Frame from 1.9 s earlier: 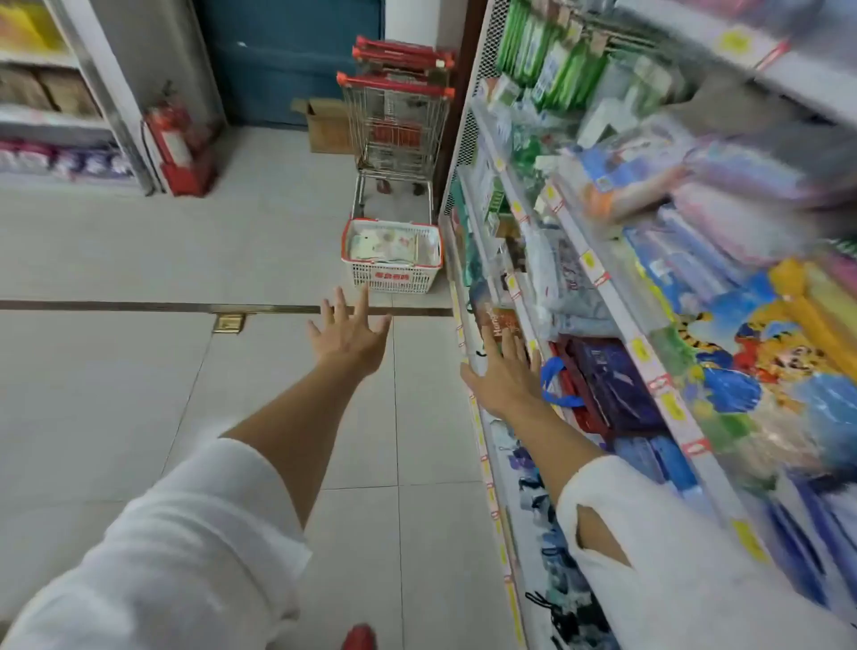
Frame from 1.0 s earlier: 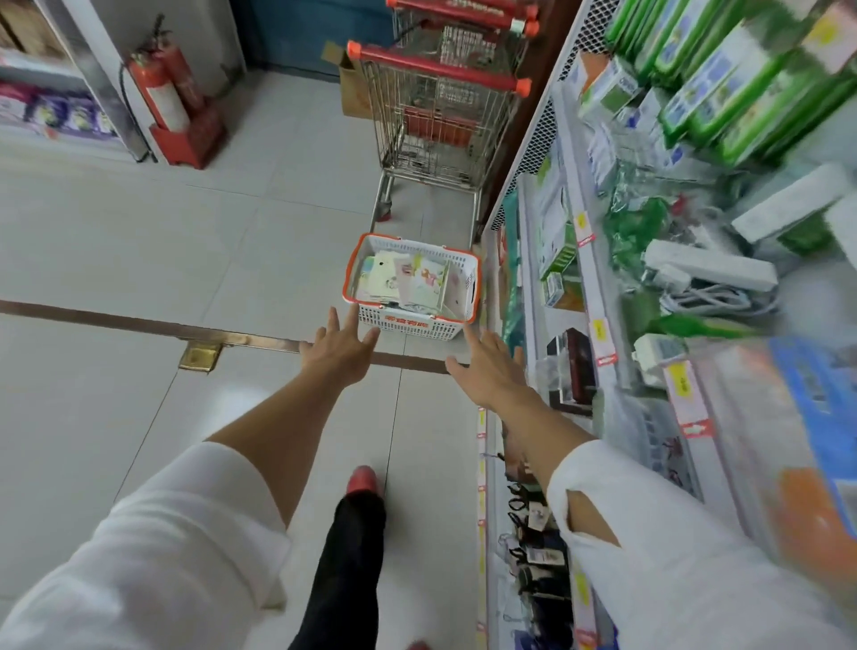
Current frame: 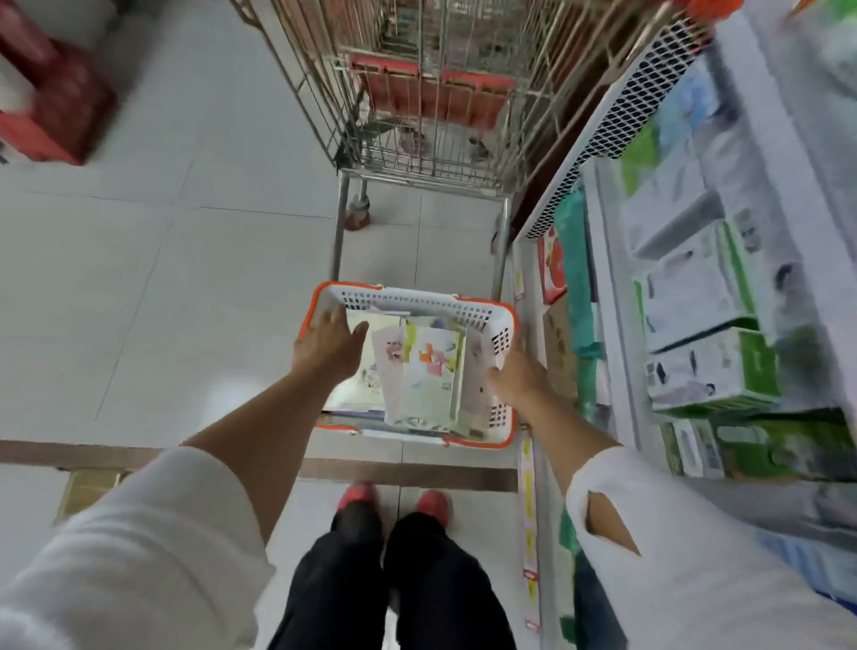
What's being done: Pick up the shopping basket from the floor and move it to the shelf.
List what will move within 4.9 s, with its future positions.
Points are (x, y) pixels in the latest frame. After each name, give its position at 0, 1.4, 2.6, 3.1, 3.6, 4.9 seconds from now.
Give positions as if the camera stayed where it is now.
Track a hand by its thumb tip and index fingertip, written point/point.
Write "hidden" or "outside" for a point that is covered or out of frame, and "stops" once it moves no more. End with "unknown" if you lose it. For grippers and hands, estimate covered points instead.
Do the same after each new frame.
white shopping basket with orange handles: (412, 365) (408, 371) (395, 488) (363, 624) outside outside
left hand: (361, 321)/(341, 309) (376, 325)/(377, 336) (334, 464)/(332, 477) outside outside outside
right hand: (488, 364)/(512, 333) (451, 340)/(447, 342) (461, 496)/(462, 504) outside outside outside

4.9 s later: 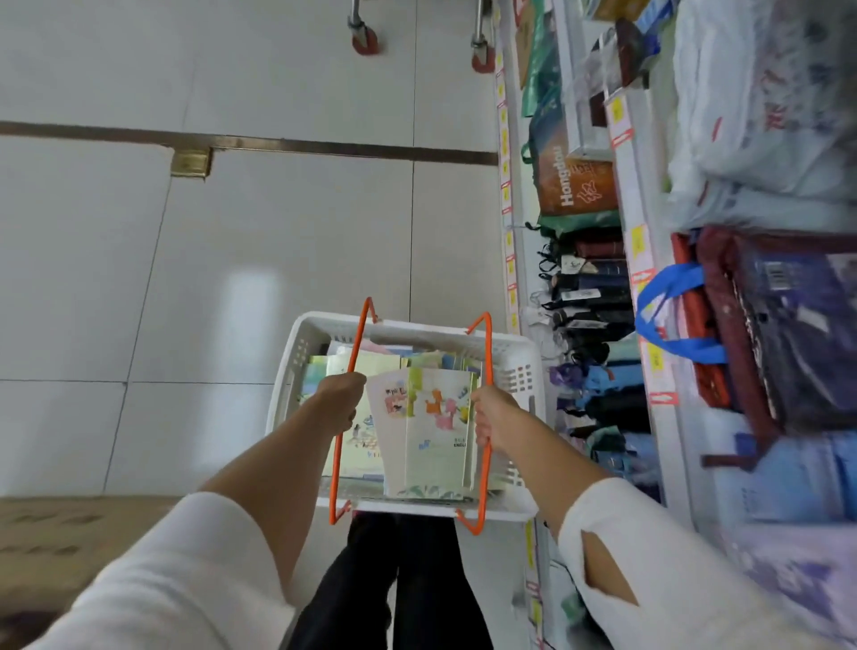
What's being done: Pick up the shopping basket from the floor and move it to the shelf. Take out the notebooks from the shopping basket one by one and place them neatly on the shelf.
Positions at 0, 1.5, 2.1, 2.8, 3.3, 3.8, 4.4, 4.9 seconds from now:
white shopping basket with orange handles: (407, 415) outside outside (405, 595) (405, 605) (398, 605) stops
left hand: (361, 386)/(359, 397) outside outside (349, 645)/(351, 633) outside/(333, 627) (406, 643)/(400, 625) (419, 626)/(424, 632) (407, 627)/(396, 631)
right hand: (475, 403)/(478, 408) outside outside outside outside/(517, 648) outside outside outside/(478, 641)

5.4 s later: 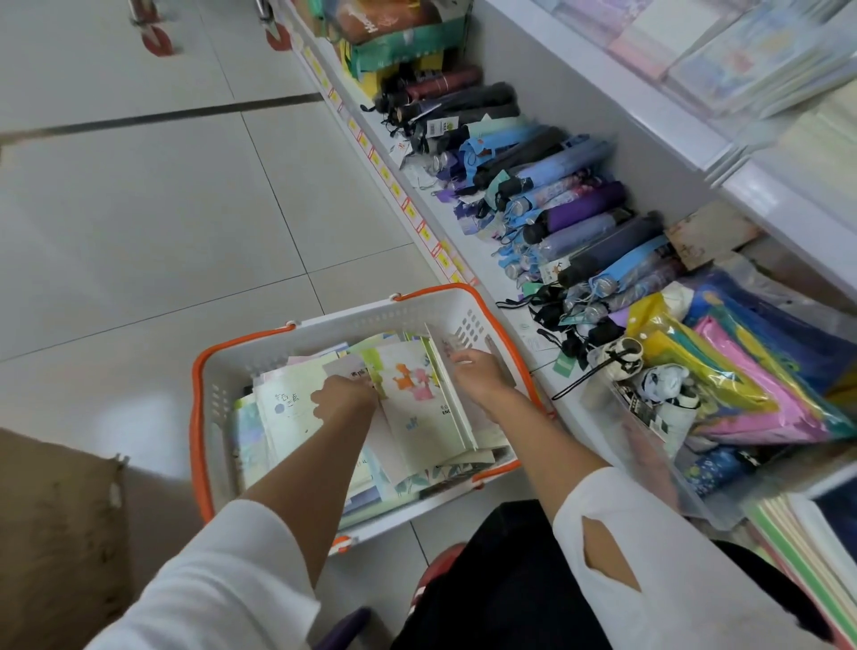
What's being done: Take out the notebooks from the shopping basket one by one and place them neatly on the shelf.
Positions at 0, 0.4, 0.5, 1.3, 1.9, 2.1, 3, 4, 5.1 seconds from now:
pale green notebook with orange and pink cartoon animals: (412, 402) (421, 397) (413, 392) outside outside outside outside outside outside
left hand: (375, 386)/(344, 390) (396, 382)/(366, 370) (386, 373)/(373, 366) outside unknown
right hand: (466, 376)/(453, 359) (470, 366)/(471, 351) (467, 368)/(467, 352) outside unknown

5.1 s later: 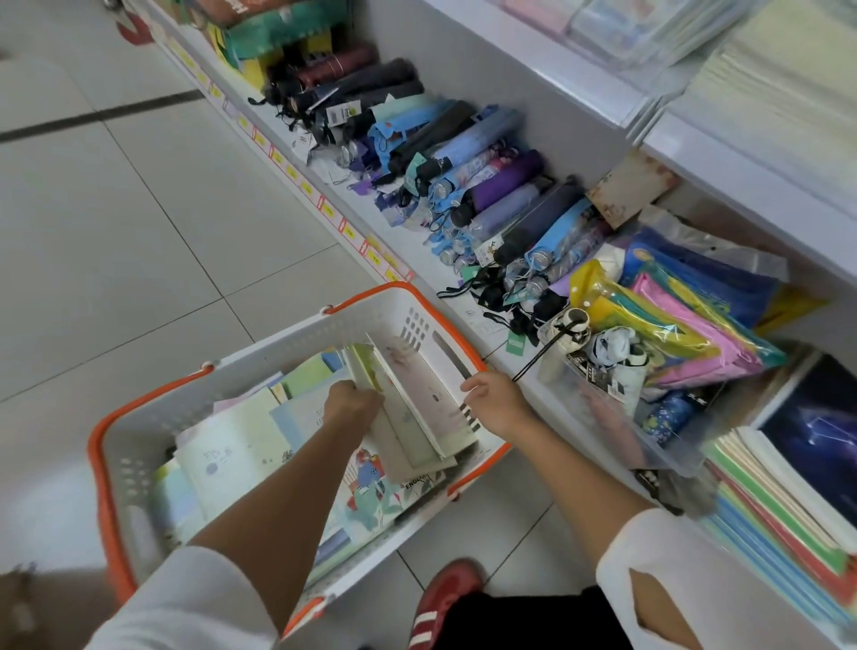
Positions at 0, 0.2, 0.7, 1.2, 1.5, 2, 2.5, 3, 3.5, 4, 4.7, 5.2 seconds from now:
pale green notebook with orange and pink cartoon animals: (398, 415) (363, 399) (439, 332) outside outside outside outside outside outside stops
white English notebook with rabbit in red armchair: (359, 476) (359, 476) (359, 476) (359, 476) (359, 476) (359, 476) (359, 476) (359, 476) (359, 476) (359, 476) (362, 447) (361, 398)
left hand: (379, 400)/(370, 399) (335, 392)/(332, 381) (398, 315)/(407, 309) outside outside outside outside outside outside (352, 353)/(351, 358) (321, 437)/(309, 445) (302, 380)/(312, 374)
right hand: (479, 401)/(461, 393) (452, 394)/(447, 393) (471, 348)/(484, 334) outside outside outside outside outside outside (499, 399)/(495, 413) (456, 418)/(446, 431) (394, 389)/(401, 385)

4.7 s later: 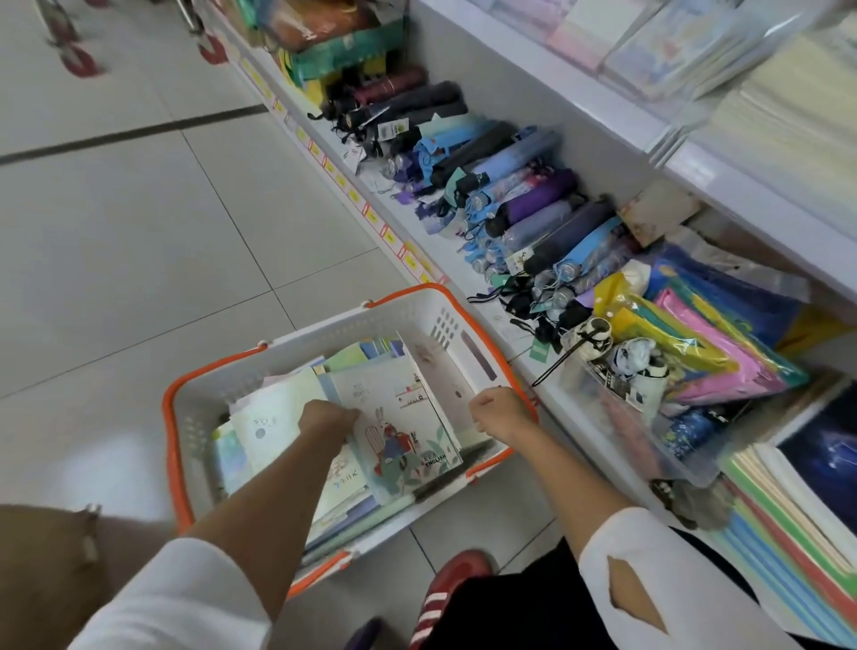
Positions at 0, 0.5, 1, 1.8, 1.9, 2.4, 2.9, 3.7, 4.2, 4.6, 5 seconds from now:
white English notebook with rabbit in red armchair: (392, 426) (398, 377) (781, 334) outside outside outside outside stops
cream notebook with small illustration and black dot: (297, 442) (297, 442) (297, 442) (297, 442) (297, 442) (297, 442) (297, 442) (297, 442) (297, 442) (288, 453) (279, 454)
left hand: (357, 415)/(345, 421) (348, 359)/(355, 355) (681, 264)/(706, 269) outside outside outside outside (450, 303)/(450, 311) (287, 425)/(274, 426) (271, 456)/(251, 479) (287, 454)/(224, 477)
right hand: (479, 409)/(469, 420) (427, 372)/(431, 372) (789, 336)/(772, 284) outside outside outside outside (564, 334)/(567, 350) (460, 408)/(454, 404) (369, 423)/(375, 409) (343, 450)/(353, 424)

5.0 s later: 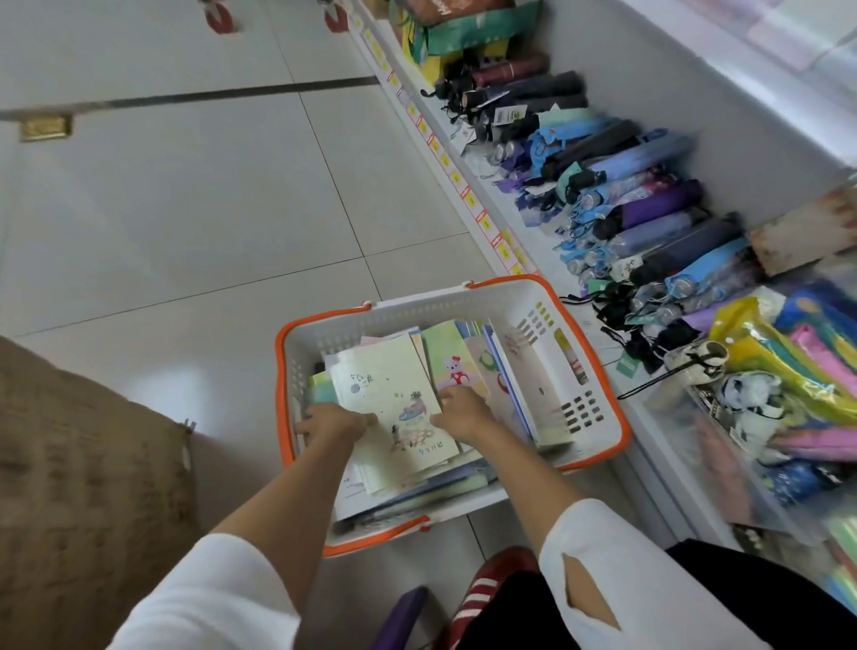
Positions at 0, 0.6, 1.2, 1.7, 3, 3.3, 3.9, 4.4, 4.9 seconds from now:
cream notebook with small illustration and black dot: (392, 409) (397, 399) (590, 301) outside outside outside outside hidden hidden
green and blue notebook with pink bunnies: (454, 369) (454, 369) (454, 369) (454, 369) (454, 369) (454, 369) (454, 369) (454, 369) (422, 399)
left hand: (377, 412)/(315, 421) (366, 384)/(348, 401) (546, 273)/(529, 293) outside outside outside (769, 298)/(773, 302) (463, 345)/(464, 352) (380, 412)/(365, 418)
right hand: (431, 420)/(439, 398) (433, 411)/(430, 401) (637, 340)/(640, 298) outside outside outside outside (567, 394)/(557, 387) (464, 420)/(469, 389)

